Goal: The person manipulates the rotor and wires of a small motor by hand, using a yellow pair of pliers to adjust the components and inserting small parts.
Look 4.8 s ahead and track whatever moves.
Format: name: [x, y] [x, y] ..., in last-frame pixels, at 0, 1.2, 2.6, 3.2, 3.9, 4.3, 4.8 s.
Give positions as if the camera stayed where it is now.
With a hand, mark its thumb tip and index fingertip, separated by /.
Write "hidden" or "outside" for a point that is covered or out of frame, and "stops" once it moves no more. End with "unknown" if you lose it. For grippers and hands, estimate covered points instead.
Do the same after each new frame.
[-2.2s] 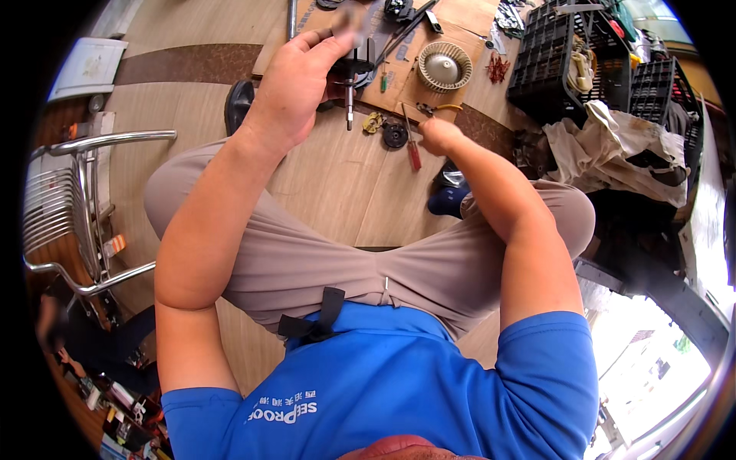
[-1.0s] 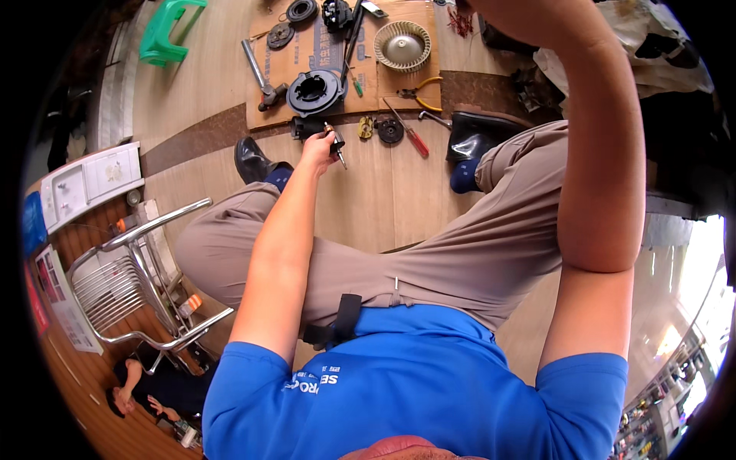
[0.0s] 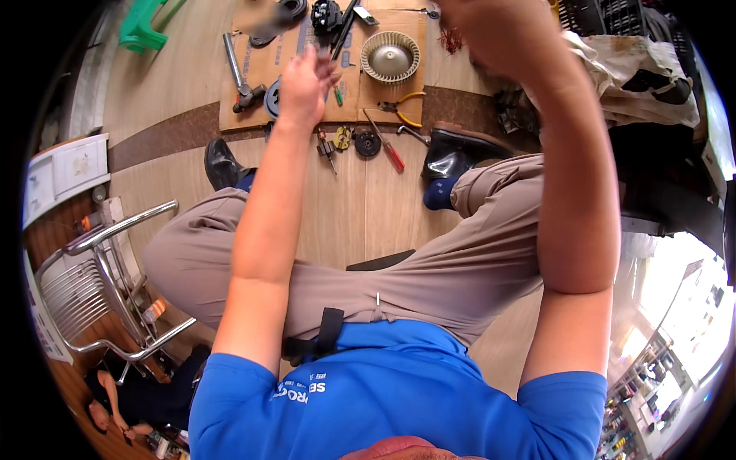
thin copper wire: hidden hidden hidden [81, 199] [85, 222] [72, 159] [186, 22]
left hand: [307, 48]/[319, 49] [92, 113]/[104, 96] [86, 171]/[92, 155] [87, 189]/[92, 177] [88, 222]/[88, 208] [72, 162]/[76, 148] outside
right hand: outside [448, 18]/[449, 21] [584, 35]/[591, 49] [613, 66]/[617, 79] [603, 93]/[608, 106] [562, 30]/[570, 21] [213, 50]/[224, 62]

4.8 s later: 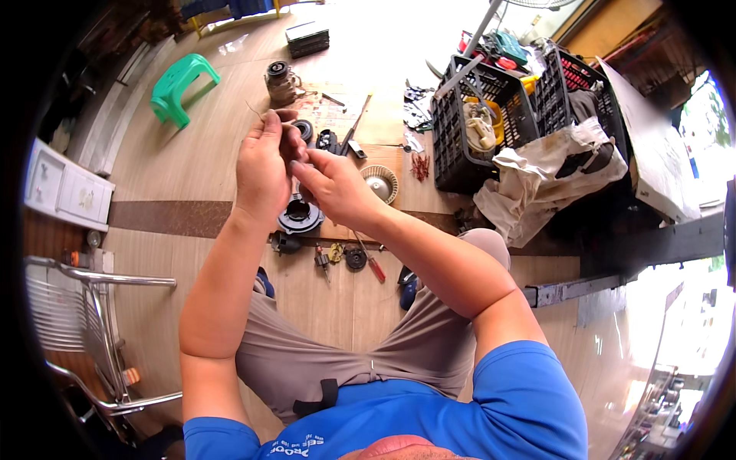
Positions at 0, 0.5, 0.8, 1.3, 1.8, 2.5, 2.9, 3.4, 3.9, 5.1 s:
thin copper wire: [279, 138] [334, 138] [334, 132] [311, 134] [295, 144] [313, 146] [308, 150] [293, 147] [295, 143] [304, 147]
left hand: [271, 113]/[292, 115] [324, 112]/[346, 111] [322, 109]/[336, 111] [306, 112]/[315, 112] [278, 112]/[286, 118] [309, 125]/[311, 126] [304, 127]/[306, 128] [288, 123]/[291, 121] [288, 123]/[291, 122] [300, 135]/[301, 133]
right hand: [295, 167]/[296, 177] [324, 147]/[318, 151] [337, 142]/[333, 158] [313, 157]/[311, 165] [308, 181]/[304, 184] [315, 173]/[307, 170] [308, 174]/[300, 171] [305, 168]/[299, 165] [306, 171]/[300, 165] [313, 174]/[310, 161]

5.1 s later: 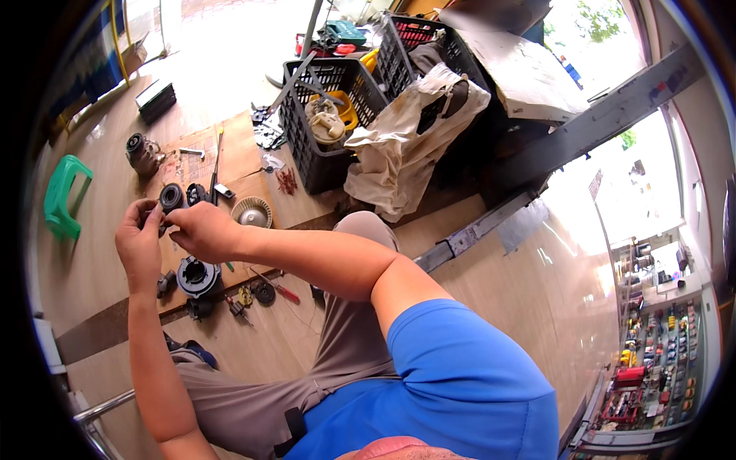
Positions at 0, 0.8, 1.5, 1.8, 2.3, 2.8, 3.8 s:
thin copper wire: [161, 216] [165, 215] [169, 210] [172, 217] [157, 224] [160, 227] [192, 215]
left hand: [155, 207]/[156, 204] [153, 203]/[156, 199] [161, 197]/[170, 194] [165, 201]/[169, 201] [135, 198]/[139, 200] [141, 195]/[148, 198] [191, 221]/[194, 224]
right hand: [176, 238]/[170, 227] [170, 235]/[167, 235] [177, 221]/[172, 223] [176, 232]/[171, 233] [179, 249]/[175, 250] [183, 257]/[180, 255] [194, 210]/[200, 205]

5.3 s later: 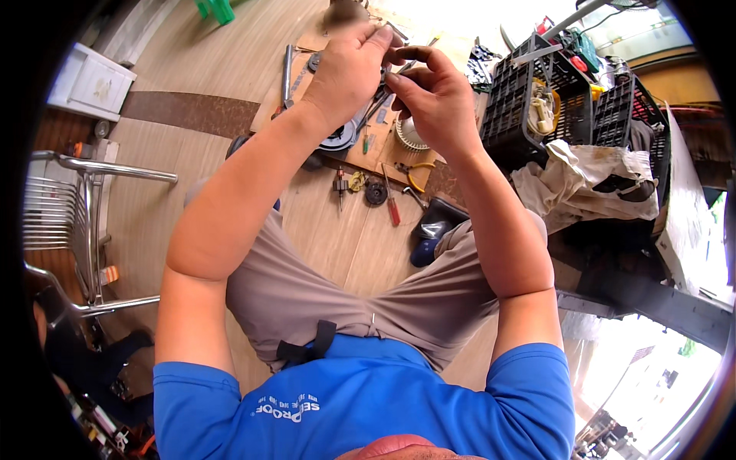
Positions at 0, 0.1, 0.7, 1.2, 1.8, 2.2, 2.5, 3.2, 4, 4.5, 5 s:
thin copper wire: [388, 63] [386, 65] [384, 71] [371, 82] [379, 72] [367, 70] [369, 68] [377, 65] [382, 70] [414, 86] [406, 93]
left hand: [389, 37]/[397, 47] [385, 30]/[396, 43] [361, 10]/[377, 20] [346, 7]/[369, 35] [371, 32]/[388, 53] [355, 29]/[370, 51] [349, 29]/[367, 44] [352, 15]/[366, 25] [369, 34]/[378, 49] [407, 85]/[404, 106] [402, 95]/[399, 112]
right hand: [389, 76]/[390, 62] [387, 77]/[391, 60] [384, 81]/[390, 71] [371, 96]/[382, 91] [369, 96]/[366, 87] [372, 91]/[371, 89] [386, 96]/[384, 89] [383, 92]/[379, 97] [401, 107]/[404, 98] [420, 100]/[427, 94] [415, 100]/[416, 93]

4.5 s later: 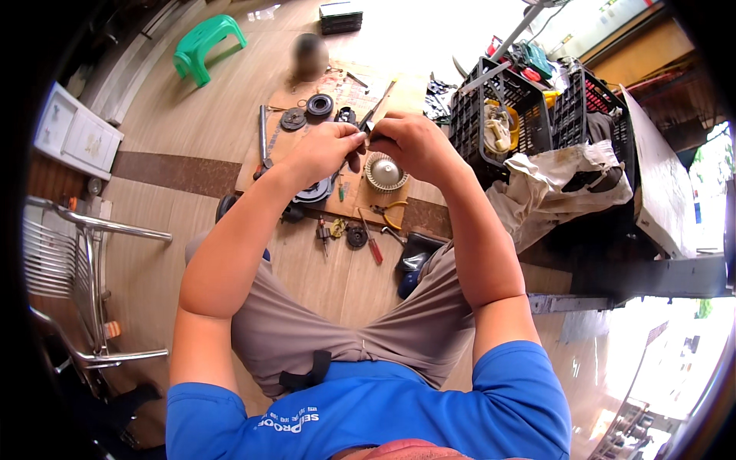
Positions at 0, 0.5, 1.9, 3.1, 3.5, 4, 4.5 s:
thin copper wire: [368, 136] [362, 142] [356, 132] [343, 115] [339, 114] [344, 117] [333, 109]
left hand: [362, 136]/[362, 154] [359, 145]/[359, 160] [350, 134]/[351, 135] [338, 117]/[337, 114] [331, 109]/[338, 116] [334, 118]/[341, 121] [318, 99]/[328, 112]
right hand: [373, 147]/[379, 141] [369, 148]/[370, 141] [364, 142]/[371, 139] [358, 123]/[354, 125] [346, 123]/[341, 126] [336, 128]/[340, 131] [342, 121]/[345, 124]

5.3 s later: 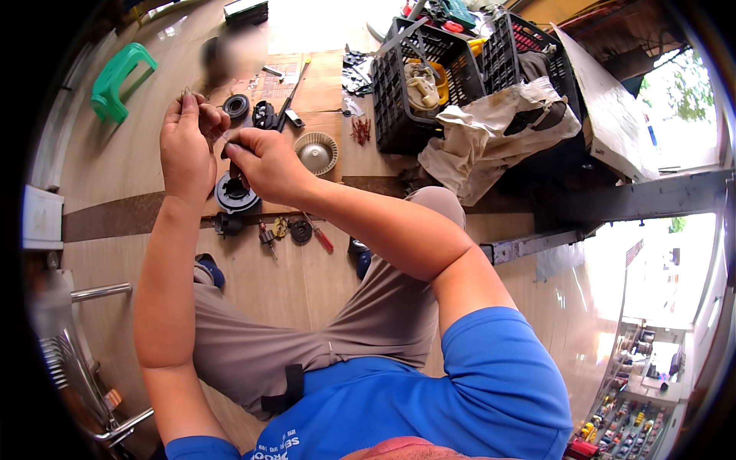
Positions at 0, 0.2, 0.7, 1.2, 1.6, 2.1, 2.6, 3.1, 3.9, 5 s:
thin copper wire: [210, 124] [206, 136] [209, 138] [213, 137] [243, 132] [255, 139] [250, 143] [256, 145] [262, 166] [258, 139]
left hand: [190, 95]/[205, 99] [179, 95]/[193, 98] [186, 95]/[202, 98] [199, 90]/[210, 103] [241, 127]/[246, 136] [252, 135]/[260, 152] [259, 158]/[258, 152] [245, 158]/[251, 155] [259, 178]/[253, 176] [252, 147]/[250, 143]
right hand: [228, 148]/[227, 156] [224, 162]/[226, 168] [221, 172]/[222, 176] [229, 175]/[230, 170] [246, 165]/[250, 151] [257, 148]/[265, 130] [258, 149]/[264, 139] [259, 149]/[272, 139] [268, 180]/[280, 173] [267, 144]/[269, 139]

